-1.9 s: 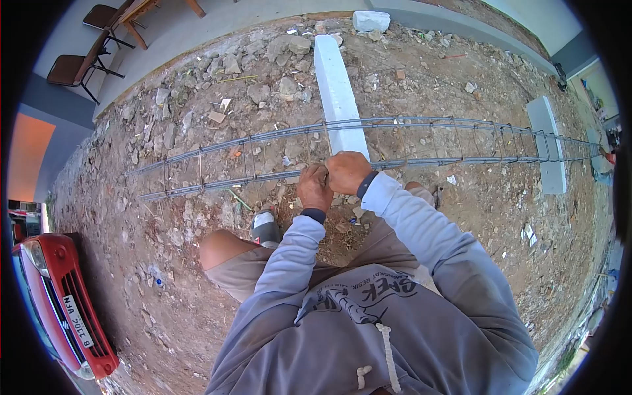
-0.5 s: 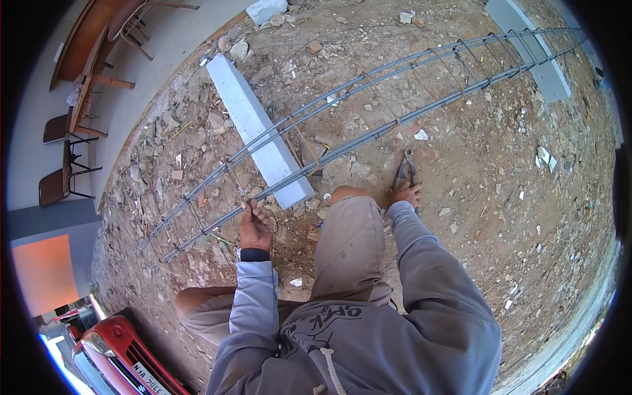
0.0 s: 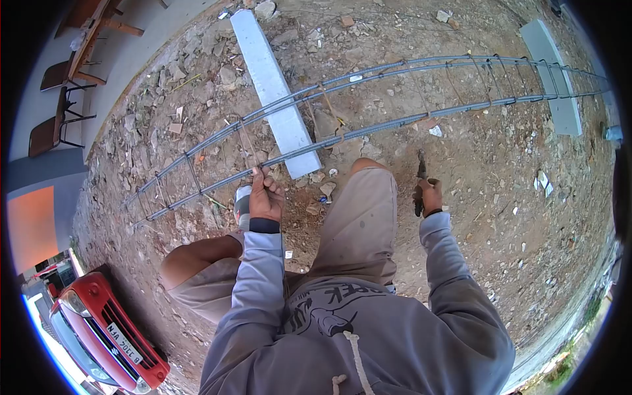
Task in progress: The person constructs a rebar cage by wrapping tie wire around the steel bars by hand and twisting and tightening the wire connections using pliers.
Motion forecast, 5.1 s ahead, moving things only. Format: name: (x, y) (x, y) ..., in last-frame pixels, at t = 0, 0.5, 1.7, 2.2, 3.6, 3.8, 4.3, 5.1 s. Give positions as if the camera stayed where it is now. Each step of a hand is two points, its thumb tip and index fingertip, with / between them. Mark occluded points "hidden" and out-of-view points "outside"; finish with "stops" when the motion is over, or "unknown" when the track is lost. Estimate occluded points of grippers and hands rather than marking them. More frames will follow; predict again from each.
dark metal pliers: (421, 183) (348, 168) (287, 184) (297, 195) (303, 176) (302, 188) (291, 192) (284, 206)
thin tie wire: (263, 176) (274, 176) (276, 186) (344, 201) hidden hidden hidden hidden
left hand: (255, 170)/(267, 170) (266, 173)/(275, 170) (260, 181)/(275, 179) (271, 166)/(275, 164) (271, 161)/(293, 159) (262, 165)/(291, 160) (265, 165)/(276, 169) (261, 172)/(282, 162)
right hand: (421, 179)/(423, 181) (352, 190)/(351, 172) (292, 204)/(305, 202) (298, 181)/(322, 158) (340, 188)/(333, 172) (332, 211)/(327, 191) (299, 223)/(314, 187) (281, 217)/(288, 236)

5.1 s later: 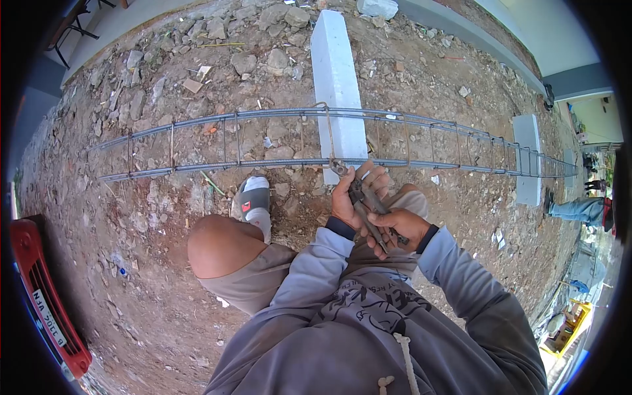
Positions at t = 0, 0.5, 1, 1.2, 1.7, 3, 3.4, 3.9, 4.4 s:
dark metal pliers: (369, 205) (375, 200) (368, 200) (368, 202) (380, 194) (375, 205) (366, 203) (368, 209) (373, 205)
left hand: (348, 167)/(369, 165) (350, 165)/(364, 176) (358, 161)/(361, 181) (352, 165)/(363, 175) (357, 156)/(368, 171) (348, 167)/(355, 171) (350, 167)/(356, 178) (354, 167)/(364, 175) (343, 161)/(356, 170)
right hand: (372, 214)/(369, 234) (387, 226)/(395, 214) (374, 225)/(378, 231) (368, 223)/(372, 233) (389, 223)/(398, 200) (381, 229)/(393, 213) (369, 228)/(380, 231) (374, 232)/(377, 231) (384, 215)/(372, 230)

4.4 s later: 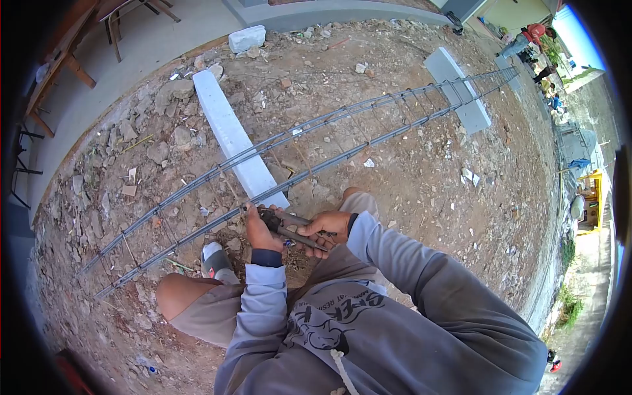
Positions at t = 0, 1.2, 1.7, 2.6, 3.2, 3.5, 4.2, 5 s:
dark metal pliers: (288, 226) (301, 209) (332, 208) (376, 192) (415, 129) (391, 148) (351, 173) (376, 198)
thin tie wire: hidden hidden (303, 197) (265, 186) (270, 196) (272, 201) (279, 199) (319, 198)
left hand: (246, 203)/(261, 205) (283, 180)/(284, 183) (300, 190)/(298, 196) (252, 161)/(253, 167) (260, 181)/(262, 187) (260, 187)/(263, 193) (265, 182)/(268, 187) (301, 177)/(299, 179)
right hand: (298, 231)/(300, 248) (319, 234)/(299, 233) (357, 233)/(337, 220) (385, 217)/(386, 214) (419, 142)/(426, 144) (398, 166)/(405, 165) (361, 194)/(371, 187) (378, 210)/(385, 207)

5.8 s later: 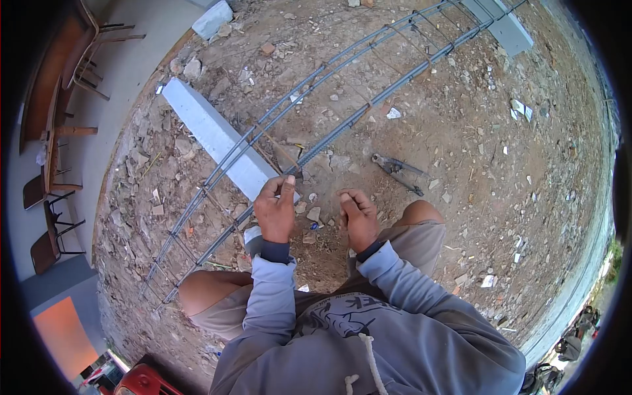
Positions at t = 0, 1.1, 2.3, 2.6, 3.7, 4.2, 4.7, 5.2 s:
thin tie wire: (314, 188) (294, 166) (294, 174) (292, 170) stops
left hand: (290, 180)/(289, 183) (290, 157)/(285, 157) (295, 178)/(288, 170) (293, 176)/(287, 171) (291, 176)/(282, 162) (288, 170)/(275, 157) (284, 164)/(272, 147) (283, 157)/(284, 149)
right hand: (343, 198)/(337, 195) (302, 170)/(298, 170) (301, 169)/(303, 172) (298, 166)/(304, 171) (296, 165)/(303, 177) stops

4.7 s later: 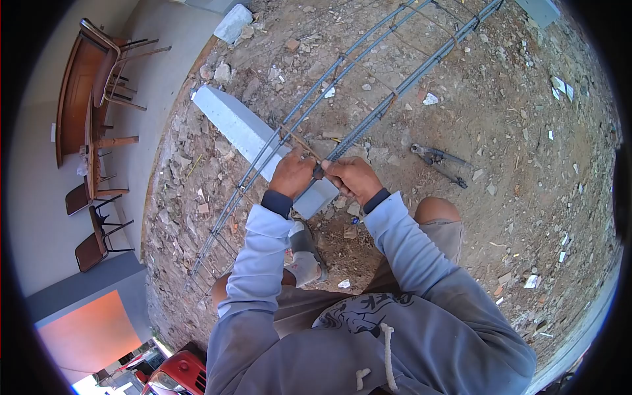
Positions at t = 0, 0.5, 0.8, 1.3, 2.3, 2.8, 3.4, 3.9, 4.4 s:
dark metal pliers: (438, 161) (438, 161) (438, 161) (438, 161) (438, 161) (438, 161) (435, 158) (440, 153) (367, 163)
thin tie wire: (320, 167) (318, 169) (317, 168) (318, 167) (312, 170) (327, 179) (346, 195) (342, 180) (345, 175)
left hand: (312, 163)/(301, 146) (312, 155)/(314, 147) (306, 154)/(313, 147) (301, 159)/(303, 151) (321, 187)/(294, 159) (317, 184)/(306, 159) (314, 180)/(324, 177) (323, 171)/(334, 168) (330, 172)/(341, 166)
right hand: (324, 164)/(329, 178) (323, 163)/(328, 176) (325, 163)/(331, 173) (324, 165)/(331, 172) (324, 197)/(326, 188) (338, 204)/(346, 202) (441, 171)/(445, 150) (447, 158)/(442, 152) (397, 183)/(382, 147)

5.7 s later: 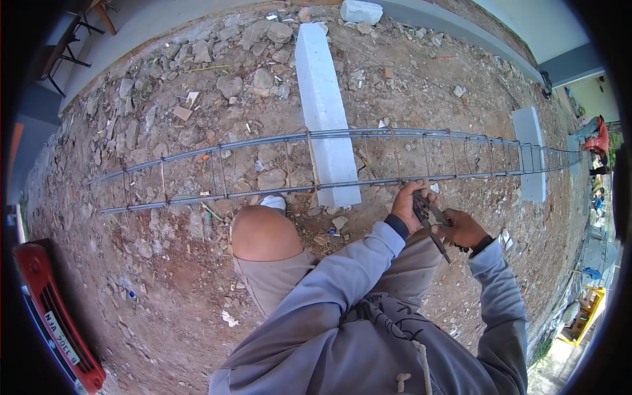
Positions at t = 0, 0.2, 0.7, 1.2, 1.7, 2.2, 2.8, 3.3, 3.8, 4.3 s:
right hand: (434, 229)/(441, 226) (448, 248)/(458, 223) (435, 251)/(441, 243) (439, 243)/(460, 220) (440, 241)/(445, 248) (444, 239)/(468, 217) (440, 239)/(437, 251) (451, 236)/(466, 216) (437, 244)/(436, 250) (453, 242)/(468, 228)

